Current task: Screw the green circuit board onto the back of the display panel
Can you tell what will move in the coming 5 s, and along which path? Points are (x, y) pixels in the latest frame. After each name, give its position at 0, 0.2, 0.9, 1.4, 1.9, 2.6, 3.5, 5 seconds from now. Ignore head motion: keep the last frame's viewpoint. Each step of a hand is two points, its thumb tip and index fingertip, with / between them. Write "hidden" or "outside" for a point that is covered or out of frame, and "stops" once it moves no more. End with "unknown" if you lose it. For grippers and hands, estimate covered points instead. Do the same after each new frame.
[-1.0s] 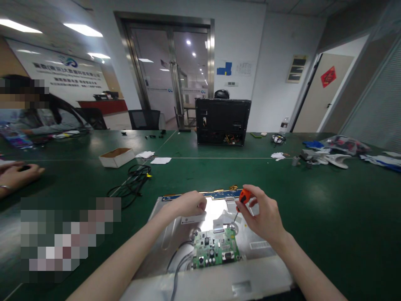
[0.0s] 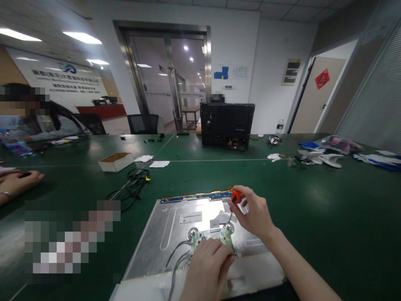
orange and black screwdriver: (234, 202) (235, 203) (243, 205) (241, 214) (240, 216) (238, 219) (238, 226) (236, 227)
left hand: (228, 256)/(233, 261) (231, 252)/(236, 255) (228, 270)/(233, 266) (244, 296)/(236, 262) (243, 296)/(235, 262) (244, 295)/(236, 261) (244, 291)/(234, 262) (241, 290)/(235, 260)
right hand: (232, 202)/(234, 190) (232, 202)/(234, 190) (238, 201)/(240, 188) (237, 208)/(236, 194) (235, 210)/(234, 197) (233, 212)/(230, 199) (232, 220)/(230, 210) (234, 229)/(229, 215)

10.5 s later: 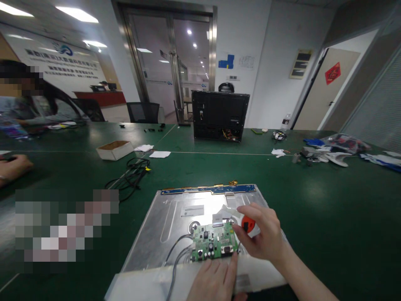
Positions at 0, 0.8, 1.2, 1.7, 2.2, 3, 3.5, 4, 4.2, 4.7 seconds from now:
right hand: (237, 225)/(238, 214) (241, 222)/(238, 214) (249, 227)/(236, 212) (240, 223)/(237, 213) (250, 228)/(237, 212) (243, 228)/(236, 213) (246, 226)/(238, 212) (243, 227)/(237, 213) (248, 227)/(237, 211) (241, 224)/(239, 213)

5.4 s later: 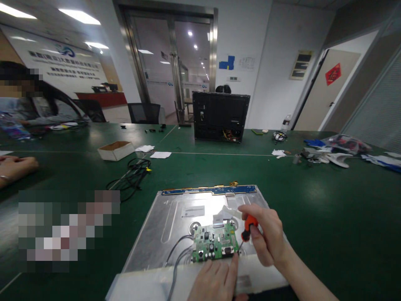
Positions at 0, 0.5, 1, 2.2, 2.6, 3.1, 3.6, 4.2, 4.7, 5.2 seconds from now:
right hand: (254, 231)/(239, 214) (246, 227)/(241, 215) (252, 232)/(238, 214) (245, 224)/(240, 215) (247, 230)/(239, 216) (245, 223)/(240, 214) (248, 228)/(239, 213) (240, 221)/(239, 215) (251, 227)/(239, 211) (240, 221)/(238, 212)

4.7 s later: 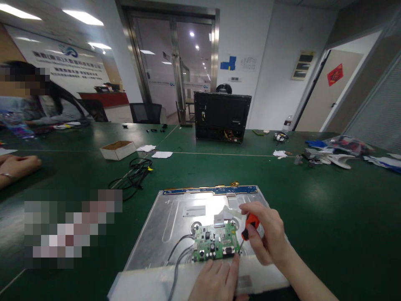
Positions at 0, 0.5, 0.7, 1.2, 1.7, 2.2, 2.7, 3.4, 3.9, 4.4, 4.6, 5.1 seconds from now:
right hand: (252, 227)/(240, 211) (241, 222)/(239, 212) (248, 227)/(239, 213) (243, 222)/(240, 215) (251, 229)/(240, 213) (238, 224)/(240, 216) (250, 227)/(241, 215) (248, 232)/(239, 216) (249, 228)/(241, 215) (244, 232)/(237, 214) (250, 230)/(238, 212) (241, 226)/(239, 216)

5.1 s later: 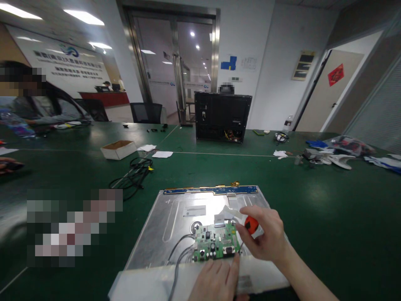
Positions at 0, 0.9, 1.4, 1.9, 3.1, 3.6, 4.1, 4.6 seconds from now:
right hand: (241, 226)/(240, 216) (237, 227)/(238, 214) (245, 224)/(237, 208) (247, 226)/(244, 211) (251, 224)/(240, 207) (242, 222)/(237, 211) (250, 223)/(240, 211) (251, 224)/(246, 210)

